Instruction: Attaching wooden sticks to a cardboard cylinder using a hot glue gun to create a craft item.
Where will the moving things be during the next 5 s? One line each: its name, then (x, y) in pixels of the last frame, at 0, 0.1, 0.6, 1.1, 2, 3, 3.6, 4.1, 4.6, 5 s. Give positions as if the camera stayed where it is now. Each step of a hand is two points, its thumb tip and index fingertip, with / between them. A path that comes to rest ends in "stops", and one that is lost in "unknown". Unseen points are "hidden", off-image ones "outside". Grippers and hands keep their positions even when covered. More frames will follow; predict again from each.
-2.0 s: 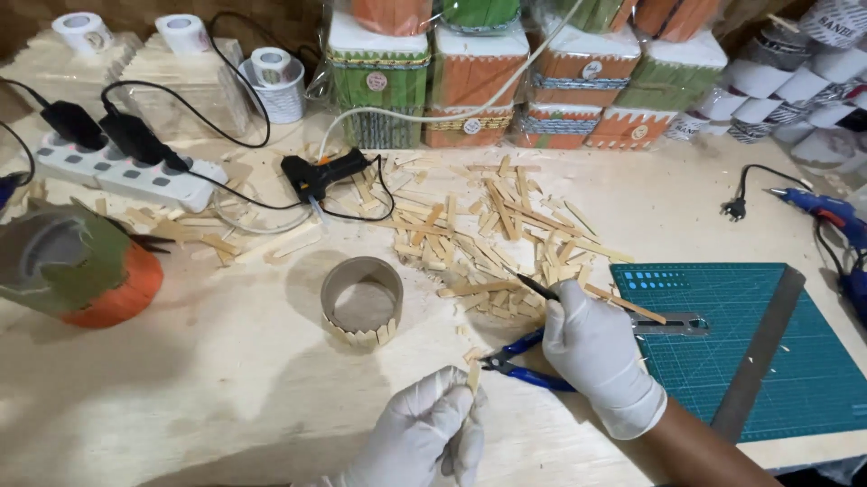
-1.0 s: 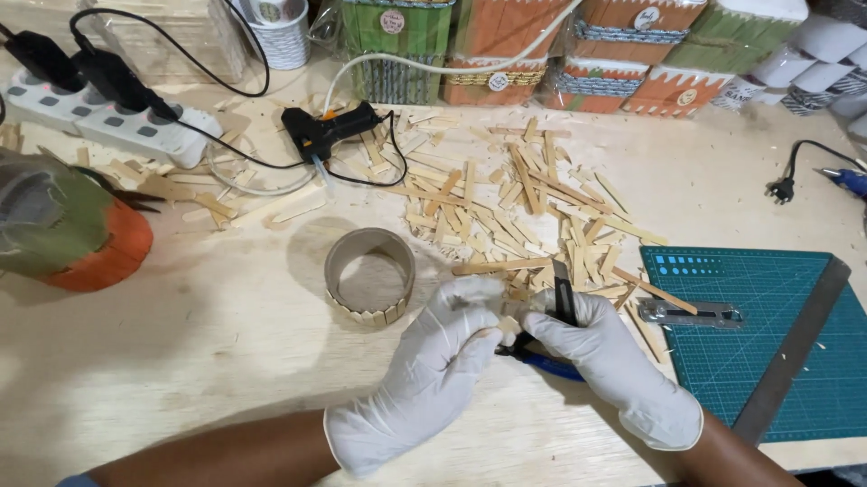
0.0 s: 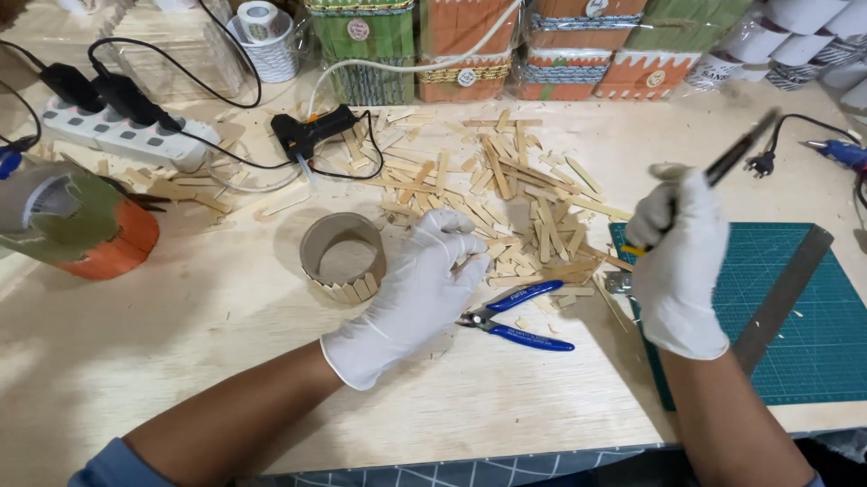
short wooden craft stick: (485, 257) (487, 248) (492, 267) (465, 238) (472, 274) (477, 271) (479, 294) (500, 334) (493, 288) (491, 277)
black and yellow utility knife: (713, 173) (631, 197) (554, 248) (523, 250) (518, 278) (526, 284) (521, 299) (550, 244) (548, 271) (553, 262)
left hand: (483, 258)/(482, 253) (483, 252)/(480, 245) (491, 269)/(499, 280) (469, 245)/(475, 245) (474, 276)/(481, 293) (470, 281)/(486, 295) (481, 305)/(490, 323) (495, 345)/(501, 372) (476, 302)/(491, 307) (488, 286)/(495, 292)
right hand: (664, 160)/(662, 199) (584, 204)/(580, 217) (494, 258)/(500, 244) (524, 249)/(505, 254) (520, 283)/(532, 278) (532, 290)/(533, 280) (521, 308)/(532, 287) (548, 248)/(562, 247) (506, 283)/(503, 268) (512, 268)/(511, 245)

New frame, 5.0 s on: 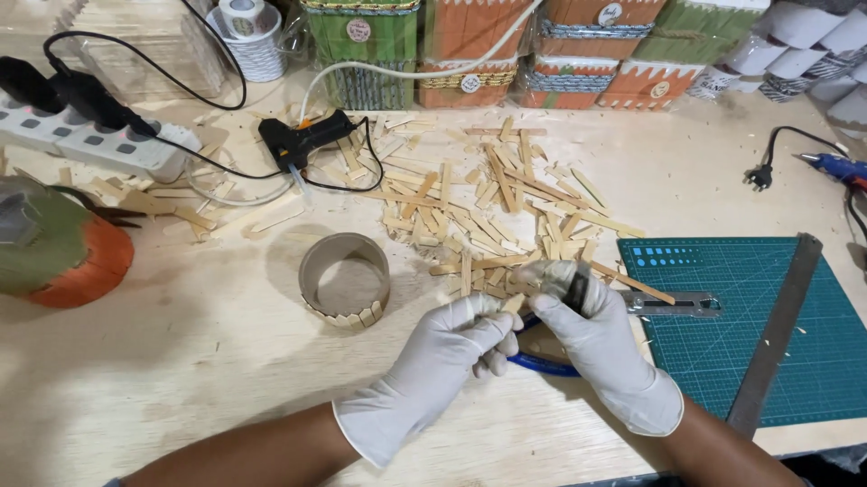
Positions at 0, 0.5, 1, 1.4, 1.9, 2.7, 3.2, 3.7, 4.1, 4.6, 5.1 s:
short wooden craft stick: (511, 307) (490, 300) (507, 326) (520, 364) (495, 309) (507, 337) (514, 341) (498, 310) (504, 322) (500, 301) (510, 329)
black and yellow utility knife: (576, 291) (529, 304) (536, 324) (571, 257) (543, 310) (536, 335) (588, 255) (567, 296) (575, 290) (539, 311) (539, 334)
left hand: (508, 318)/(515, 324) (493, 309)/(497, 317) (503, 336)/(514, 355) (520, 378)/(525, 394) (491, 314)/(502, 336) (507, 370)/(507, 368) (511, 350)/(517, 360) (497, 315)/(504, 329) (496, 305)/(510, 339) (496, 309)/(499, 330) (498, 340)/(512, 356)
right hand: (532, 297)/(529, 270) (531, 316)/(528, 300) (540, 338)/(552, 321) (571, 258)/(583, 269) (549, 316)/(544, 313) (540, 350)/(543, 325) (585, 265)/(591, 268) (524, 302)/(518, 295) (533, 296)/(529, 296) (544, 319)/(536, 318) (542, 344)/(546, 328)

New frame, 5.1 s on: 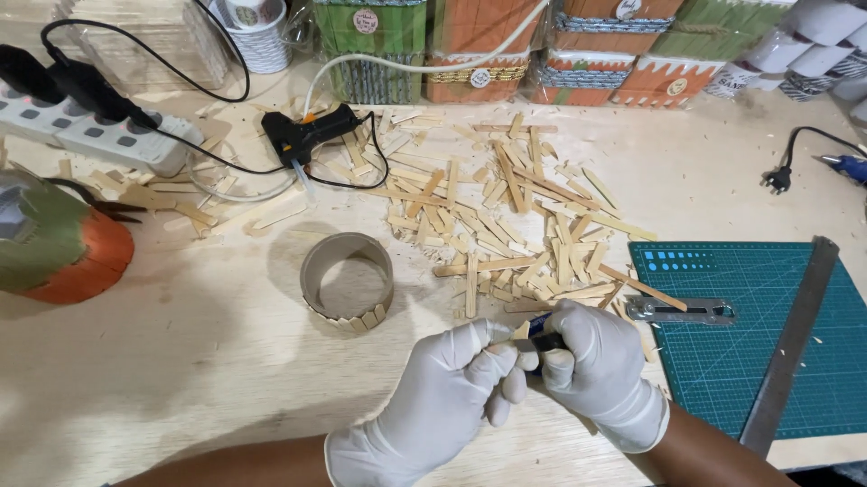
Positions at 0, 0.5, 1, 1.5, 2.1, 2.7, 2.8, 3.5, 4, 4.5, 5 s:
short wooden craft stick: (519, 337) (540, 364) (529, 327) (504, 300) (515, 324) (523, 338) (521, 331) (536, 366) (519, 324) (524, 323) (524, 314)
black and yellow utility knife: (549, 342) (594, 297) (594, 309) (554, 312) (546, 331) (582, 319) (566, 328) (607, 275) (590, 297) (603, 290) (591, 285)
left hand: (507, 348)/(521, 365) (530, 370)/(546, 378) (512, 331)/(531, 353) (504, 312)/(508, 316) (517, 342)/(513, 356) (529, 350)/(530, 364) (526, 346)/(526, 353) (532, 378)/(537, 387) (521, 336)/(519, 336) (510, 310)/(513, 309) (514, 331)/(516, 318)
right hand: (553, 354)/(556, 336) (603, 308)/(593, 316) (540, 317)/(538, 314) (563, 322)/(551, 311) (558, 339)/(553, 327) (595, 329)/(578, 331) (576, 336)/(568, 340) (620, 284)/(608, 274) (554, 306)/(546, 298) (552, 292)/(558, 298) (548, 294)/(552, 289)

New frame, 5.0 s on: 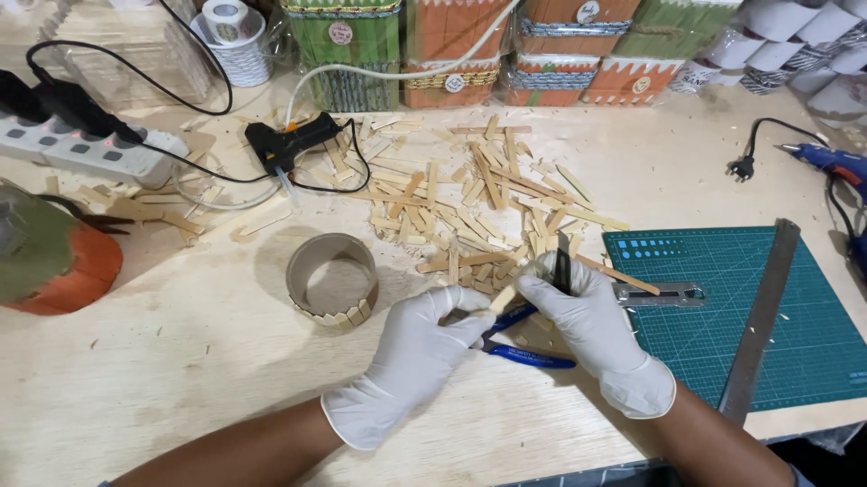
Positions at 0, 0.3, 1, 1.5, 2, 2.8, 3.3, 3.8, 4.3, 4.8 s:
short wooden craft stick: (500, 302) (473, 285) (478, 287) (481, 289) (479, 289) (473, 288) (221, 193) (234, 186) (233, 175) (252, 153)
black and yellow utility knife: (562, 272) (561, 243) (563, 249) (564, 251) (624, 207) (634, 231) stops
black hot glue gun: (284, 141) (284, 141) (284, 141) (284, 141) (284, 141) (284, 141) (284, 141) (271, 149) (275, 112) (303, 105)
left hand: (490, 318)/(492, 306) (473, 302)/(470, 307) (477, 308)/(475, 308) (480, 310)/(481, 307) (477, 305)/(478, 295) (479, 308)/(469, 293) (233, 210)/(227, 199) (233, 205)/(241, 202) (231, 195)/(223, 174) (249, 173)/(231, 154)
right hand: (522, 282)/(525, 277) (559, 251)/(545, 248) (572, 265)/(585, 258) (569, 283)/(570, 256) (638, 238)/(630, 218) (469, 309)/(478, 302) (385, 275)/(395, 262) (304, 173)/(295, 136) (283, 136)/(286, 117) (271, 145)/(287, 150)

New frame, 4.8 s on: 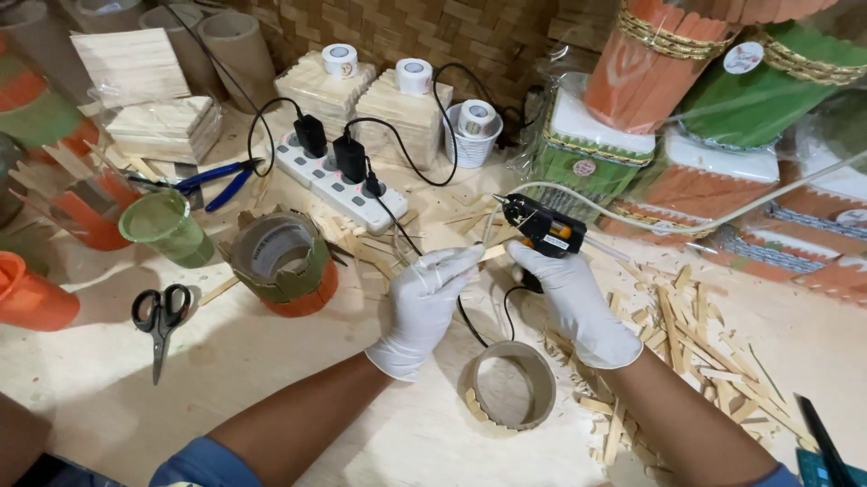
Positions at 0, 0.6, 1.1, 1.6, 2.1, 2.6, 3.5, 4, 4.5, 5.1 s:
short wooden craft stick: (489, 253) (495, 258) (453, 234) (450, 245) (454, 244) (453, 246) (457, 249) (459, 245) (437, 224) (525, 262)
black hot glue gun: (542, 225) (555, 228) (528, 236) (512, 250) (517, 247) (517, 247) (511, 250) (507, 253) (497, 243) (497, 251)
left hand: (483, 271)/(481, 255) (472, 267)/(471, 260) (439, 245)/(439, 244) (446, 249)/(445, 254) (447, 251)/(447, 255) (446, 251)/(446, 258) (448, 252)/(447, 258) (448, 256)/(447, 261) (418, 239)/(422, 242) (500, 282)/(504, 293)
right hand: (502, 249)/(511, 255) (510, 246)/(522, 263) (497, 254)/(516, 264) (487, 261)/(512, 272) (494, 264)/(521, 284) (498, 269)/(524, 299) (484, 263)/(513, 271) (492, 271)/(512, 257) (513, 273)/(515, 233) (507, 288)/(510, 263)

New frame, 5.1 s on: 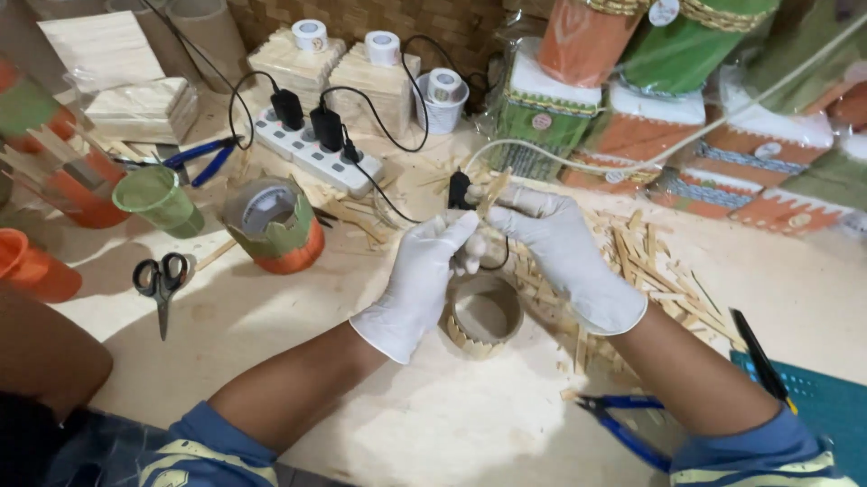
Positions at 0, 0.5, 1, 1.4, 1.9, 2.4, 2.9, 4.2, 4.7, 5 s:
short wooden craft stick: (493, 195) (615, 258) (649, 287) (638, 297) (624, 294) (607, 308) (579, 331) (549, 340) stops
cardboard cylinder partly covered with sticks: (482, 315) (482, 315) (501, 308) (522, 305) (524, 306) (525, 304) (536, 329) stops
left hand: (473, 217)/(478, 227) (519, 292)/(524, 299) (497, 345)/(501, 324) (539, 299)/(531, 288) (531, 350)/(544, 322) (546, 343)/(549, 326) (551, 376)/(499, 349) (541, 346)/(552, 344) (542, 339)/(556, 333) (541, 336)/(550, 336)
right hand: (478, 214)/(480, 195) (592, 267)/(582, 257) (633, 304)/(629, 296) (630, 313)/(625, 302) (622, 313)/(619, 315) (614, 334)/(616, 318) (588, 346)/(595, 331) (569, 356)/(575, 343) (581, 348)/(578, 336) (578, 358)/(577, 347)

